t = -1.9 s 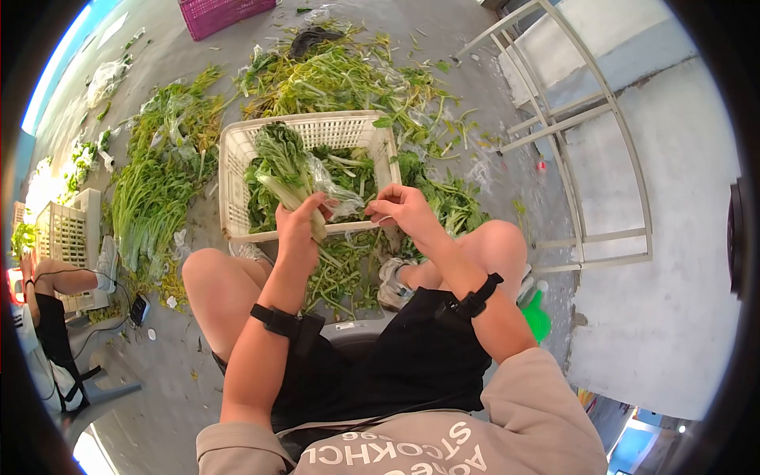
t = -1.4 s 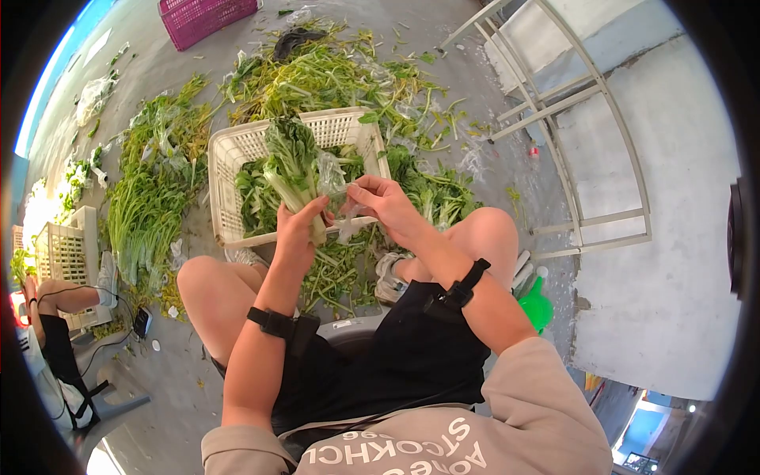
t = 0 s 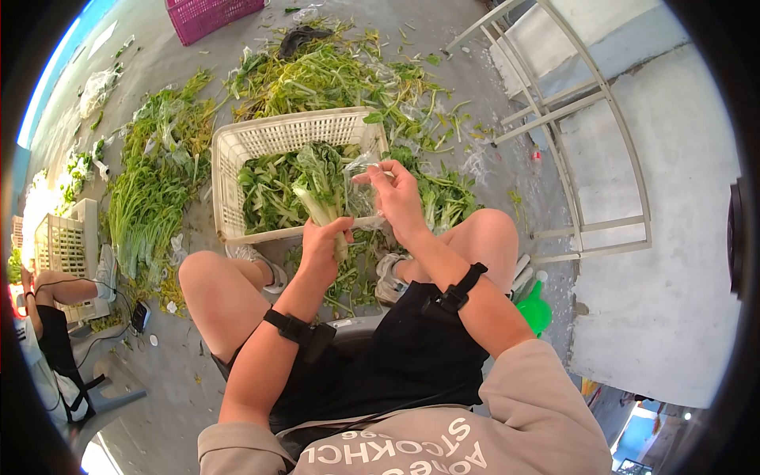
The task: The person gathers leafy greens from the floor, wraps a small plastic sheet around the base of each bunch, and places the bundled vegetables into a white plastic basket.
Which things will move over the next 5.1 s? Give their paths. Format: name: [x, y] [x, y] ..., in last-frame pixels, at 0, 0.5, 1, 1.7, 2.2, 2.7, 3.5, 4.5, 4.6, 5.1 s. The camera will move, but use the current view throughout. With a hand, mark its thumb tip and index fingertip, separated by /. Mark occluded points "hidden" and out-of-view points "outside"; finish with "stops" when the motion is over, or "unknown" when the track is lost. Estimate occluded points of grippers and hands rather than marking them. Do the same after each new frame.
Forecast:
bunch of leafy greens with pale stalks: [322, 191] [321, 194] [280, 169] [295, 157] [305, 161] [299, 163] [322, 155] [295, 158] [295, 158] [317, 159]
small clear plastic sheet: [361, 180] [373, 189] [338, 185] [337, 201] [348, 189] [347, 183] [353, 218] [341, 209] [341, 209] [343, 223]
left hand: [351, 219]/[341, 212] [346, 225]/[337, 219] [309, 184]/[308, 185] [317, 194]/[316, 184] [324, 199]/[322, 191] [321, 198]/[317, 191] [339, 202]/[336, 188] [322, 195]/[316, 187] [321, 195]/[316, 186] [336, 204]/[332, 193]
right hand: [373, 166]/[372, 174] [400, 157]/[397, 166] [371, 171]/[370, 182] [357, 175]/[344, 192] [367, 176]/[370, 178] [374, 168]/[379, 167] [349, 196]/[344, 179] [347, 191]/[347, 192] [348, 190]/[348, 192] [342, 198]/[341, 199]

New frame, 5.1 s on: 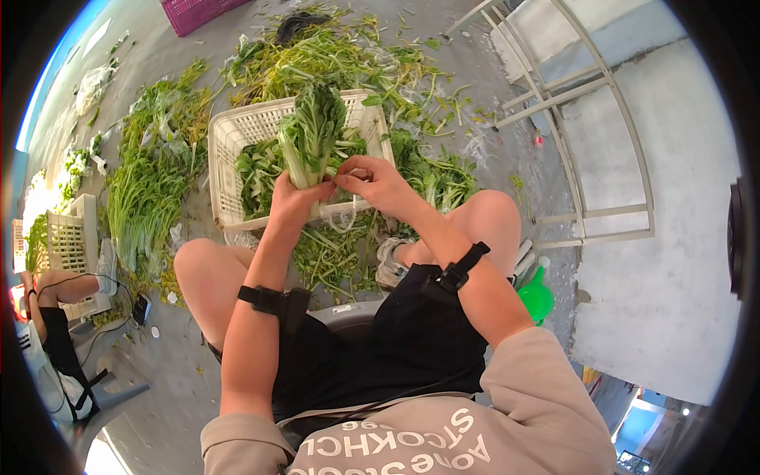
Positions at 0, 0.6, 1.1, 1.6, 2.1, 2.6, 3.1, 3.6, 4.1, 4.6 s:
bunch of leafy greens with pale stalks: [312, 140] [309, 143] [306, 145] [315, 145] [300, 144] [296, 144] [295, 144] [285, 146] [334, 154] [334, 157]
small clear plastic sheet: [340, 204] [341, 205] [339, 204] [341, 206] [338, 201] [337, 190] [338, 197] [342, 202] [340, 222] [344, 216]
left hand: [333, 185]/[329, 174] [330, 184]/[326, 174] [324, 182]/[321, 172] [331, 191]/[328, 177] [321, 180]/[318, 170] [320, 176]/[316, 170] [322, 177]/[318, 171] [315, 167]/[311, 167] [296, 156]/[341, 171] [325, 172]/[343, 183]
right hand: [339, 179]/[337, 180] [343, 177]/[340, 176] [342, 188]/[343, 186] [343, 188]/[342, 185] [342, 189]/[345, 186] [346, 171]/[346, 174] [342, 186]/[346, 185] [348, 183]/[350, 185] [340, 195]/[338, 198] [341, 190]/[342, 193]

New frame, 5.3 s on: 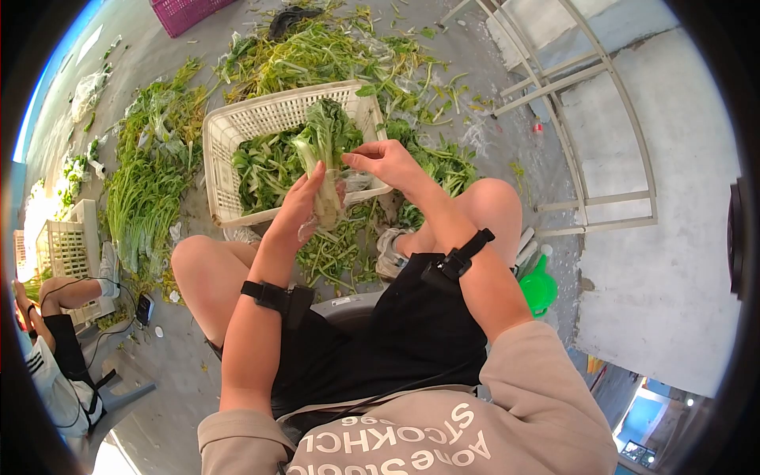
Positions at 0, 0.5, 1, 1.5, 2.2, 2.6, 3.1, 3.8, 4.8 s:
bunch of leafy greens with pale stalks: [324, 152] [305, 150] [317, 151] [322, 149] [336, 136] [337, 136] [321, 141] [335, 141] [345, 136]
left hand: [318, 163]/[335, 172] [301, 158]/[322, 165] [312, 162]/[335, 166] [326, 170]/[341, 174] [319, 169]/[320, 178] [310, 166]/[312, 172] [318, 167]/[319, 176] [317, 166]/[315, 172] [303, 157]/[307, 165]
right hand: [344, 162]/[349, 161] [337, 161]/[347, 169] [323, 182]/[332, 185] [332, 197]/[333, 191] [345, 172]/[342, 169] [334, 176]/[340, 169] [328, 177]/[325, 168] [333, 182]/[331, 169] [333, 175]/[340, 160]

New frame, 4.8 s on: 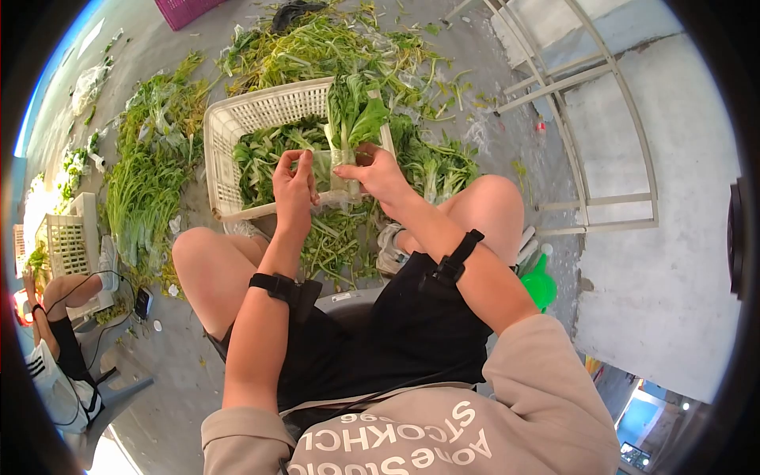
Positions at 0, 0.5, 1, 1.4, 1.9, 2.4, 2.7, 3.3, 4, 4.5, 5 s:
bunch of leafy greens with pale stalks: [349, 131] [337, 129] [340, 129] [344, 127] [327, 135] [326, 139] [335, 145] [363, 140] [380, 132] [386, 134] [380, 141]
small clear plastic sheet: [332, 180] [332, 186] [337, 182] [342, 184] [330, 174] [337, 181] [339, 187] [346, 186] [355, 179] [357, 171] [363, 168]
left hand: [306, 151]/[310, 159] [318, 154]/[320, 162] [314, 158]/[306, 162] [325, 167]/[327, 168] [330, 168]/[328, 167] [324, 165]/[331, 166] [319, 167]/[331, 165] [332, 169]/[326, 168] [345, 176]/[343, 192] [346, 181]/[346, 190] [354, 182]/[348, 186]
right hand: [336, 170]/[343, 155] [333, 176]/[339, 149] [335, 170]/[352, 146] [338, 171]/[360, 151] [340, 171]/[335, 157] [354, 156]/[352, 146] [340, 157]/[331, 168] [343, 148]/[336, 157] [345, 148]/[347, 148] [363, 137]/[357, 139] [363, 137]/[357, 143]

